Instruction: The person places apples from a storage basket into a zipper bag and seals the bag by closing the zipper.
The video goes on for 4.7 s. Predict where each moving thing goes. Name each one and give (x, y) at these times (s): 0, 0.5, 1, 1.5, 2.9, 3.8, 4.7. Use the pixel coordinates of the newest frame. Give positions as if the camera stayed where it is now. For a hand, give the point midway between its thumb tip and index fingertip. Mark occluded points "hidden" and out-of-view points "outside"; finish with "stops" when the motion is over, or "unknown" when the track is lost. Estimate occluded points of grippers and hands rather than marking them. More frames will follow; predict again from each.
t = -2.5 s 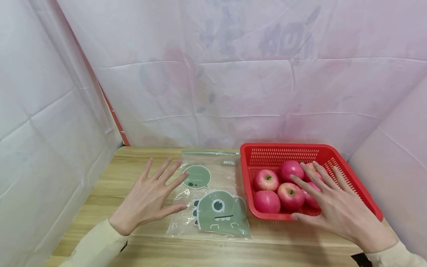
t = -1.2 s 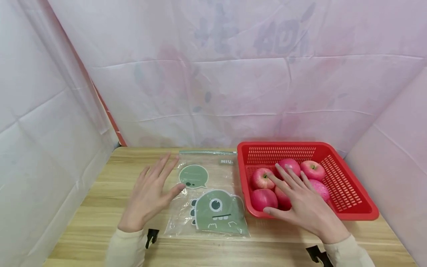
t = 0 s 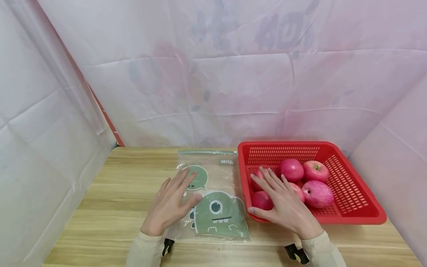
clear zipper bag with green monster print: (209, 194) (209, 194) (209, 194) (209, 194) (196, 197) (190, 196) (181, 195)
left hand: (205, 185) (207, 191) (214, 204) (213, 215) (208, 229) (211, 228) (202, 234)

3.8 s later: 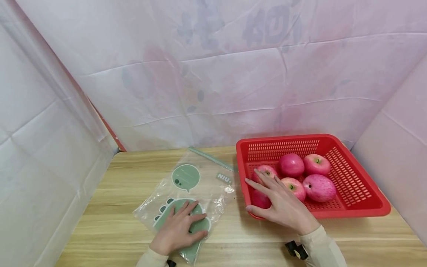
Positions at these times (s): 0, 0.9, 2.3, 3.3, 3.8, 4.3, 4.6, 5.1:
clear zipper bag with green monster print: (190, 197) (181, 196) (175, 199) (171, 198) (168, 196) (165, 196) (164, 195) (168, 190)
left hand: (213, 227) (204, 233) (201, 229) (227, 214) (217, 207) (205, 198) (205, 192) (202, 178)

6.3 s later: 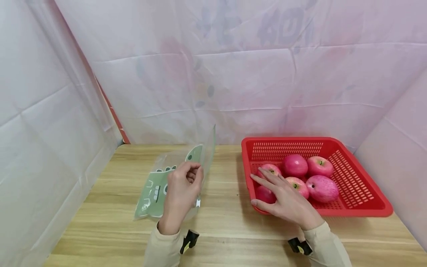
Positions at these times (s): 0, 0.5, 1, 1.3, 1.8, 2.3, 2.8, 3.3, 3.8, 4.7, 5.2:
clear zipper bag with green monster print: (179, 178) (192, 180) (203, 186) (208, 188) (209, 188) (209, 182) (209, 184) (205, 185) (201, 186) stops
left hand: (208, 171) (222, 179) (239, 190) (243, 193) (243, 192) (223, 180) (214, 172) (197, 166) (186, 163) (176, 161) (184, 164)
right hand: (259, 191) (261, 189) (261, 186) (260, 188) (256, 194) (252, 199) (250, 204) (251, 206) (252, 206) (255, 200) (250, 203)

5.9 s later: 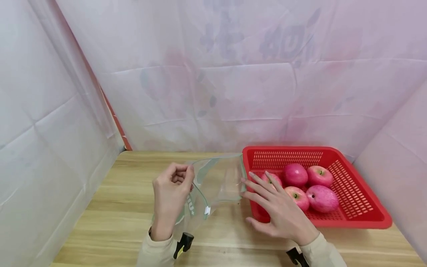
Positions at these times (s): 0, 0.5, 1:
left hand: (198, 172) (202, 177) (203, 179)
right hand: (250, 209) (249, 210) (265, 199)

